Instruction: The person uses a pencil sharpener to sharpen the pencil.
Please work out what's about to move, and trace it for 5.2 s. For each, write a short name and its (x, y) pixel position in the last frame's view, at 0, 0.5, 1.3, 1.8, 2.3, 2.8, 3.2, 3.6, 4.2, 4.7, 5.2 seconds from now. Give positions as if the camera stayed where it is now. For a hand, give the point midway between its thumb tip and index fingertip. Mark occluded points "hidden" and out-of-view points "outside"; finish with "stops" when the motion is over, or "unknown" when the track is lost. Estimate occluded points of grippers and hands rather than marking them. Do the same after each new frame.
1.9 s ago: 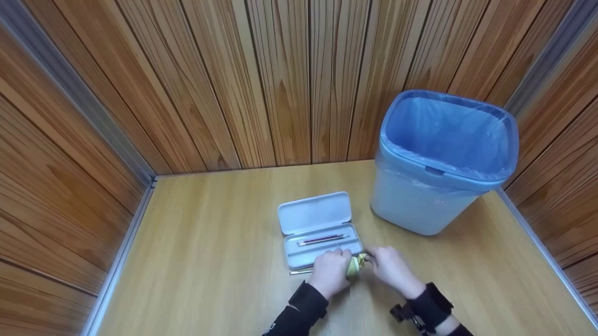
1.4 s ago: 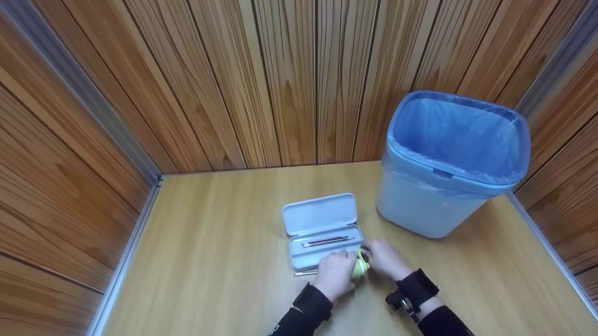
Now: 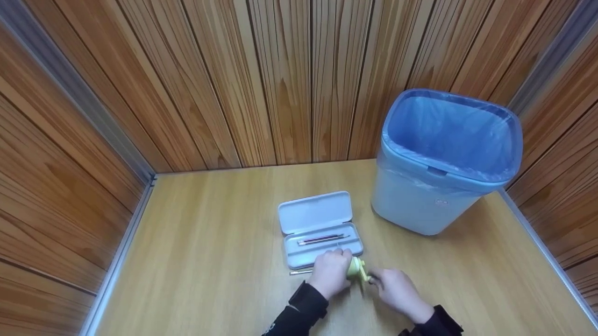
right hand: (372, 281) (364, 247) (366, 281) (372, 287) (369, 260) (362, 251) (367, 273) (370, 286) (369, 260) (361, 255) (367, 269)

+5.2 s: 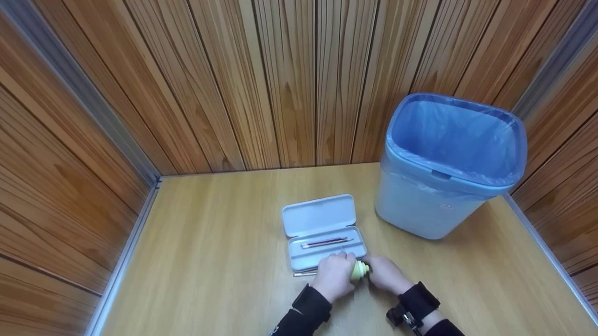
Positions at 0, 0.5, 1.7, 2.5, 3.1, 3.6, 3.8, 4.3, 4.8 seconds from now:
right hand: (371, 273) (372, 291) (366, 265) (375, 290) (369, 253) (367, 267) (369, 279) (375, 291) (374, 266)

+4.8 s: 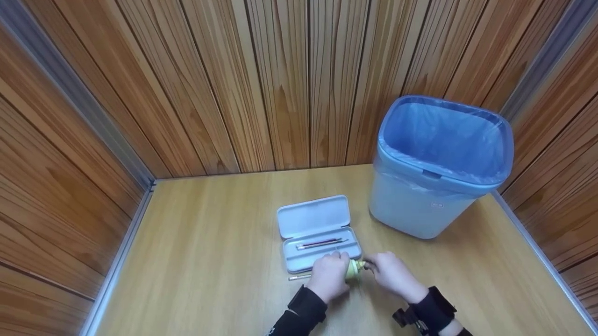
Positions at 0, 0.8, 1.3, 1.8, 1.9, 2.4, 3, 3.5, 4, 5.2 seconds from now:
right hand: (368, 266) (360, 262) (366, 286) (371, 285) (370, 281) (363, 252) (366, 274) (367, 289) (369, 273) (364, 277)

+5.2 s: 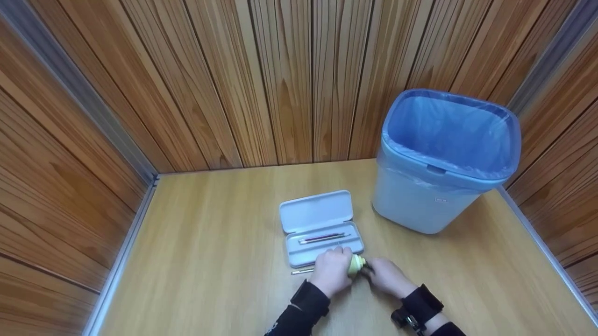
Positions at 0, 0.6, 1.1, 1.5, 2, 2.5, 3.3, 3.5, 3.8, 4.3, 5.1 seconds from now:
yellow-green hand-crank pencil sharpener: (354, 264) (346, 266) (339, 267) stops
gold-colored pencil: (308, 270) (312, 269) (315, 268) (308, 271) (275, 263) (291, 241) (316, 232) stops
translucent yellow-green shavings drawer: hidden (345, 278) hidden hidden hidden hidden hidden hidden hidden hidden (328, 273)
left hand: (352, 269) (338, 257) (309, 273) (299, 276) (269, 270) (286, 246) (311, 234) (312, 236) (311, 237) (321, 263) (336, 276)
right hand: (367, 272) (367, 260) (328, 270) (330, 270) (330, 271) (329, 270) (330, 271) (330, 271) (329, 270) (331, 269) (343, 270)

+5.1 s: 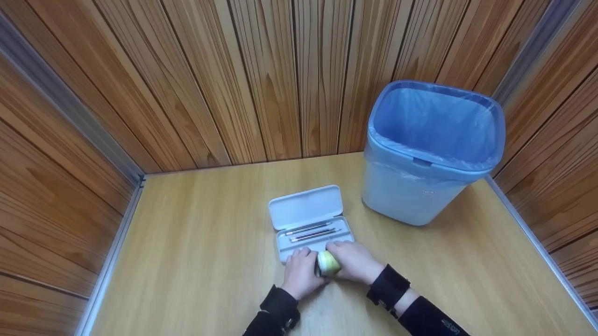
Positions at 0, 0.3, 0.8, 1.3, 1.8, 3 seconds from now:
translucent yellow-green shavings drawer: (320, 269) (319, 268) (298, 270) (302, 256) (297, 245) (293, 245)
blue trash bin with plastic liner: (428, 154) (428, 154) (428, 154) (428, 154) (428, 154) (428, 177)
left hand: (328, 271) (324, 271) (298, 274) (300, 260) (297, 249) (293, 248)
right hand: (334, 265) (335, 265) (335, 267) (332, 266) (381, 201) (466, 186)

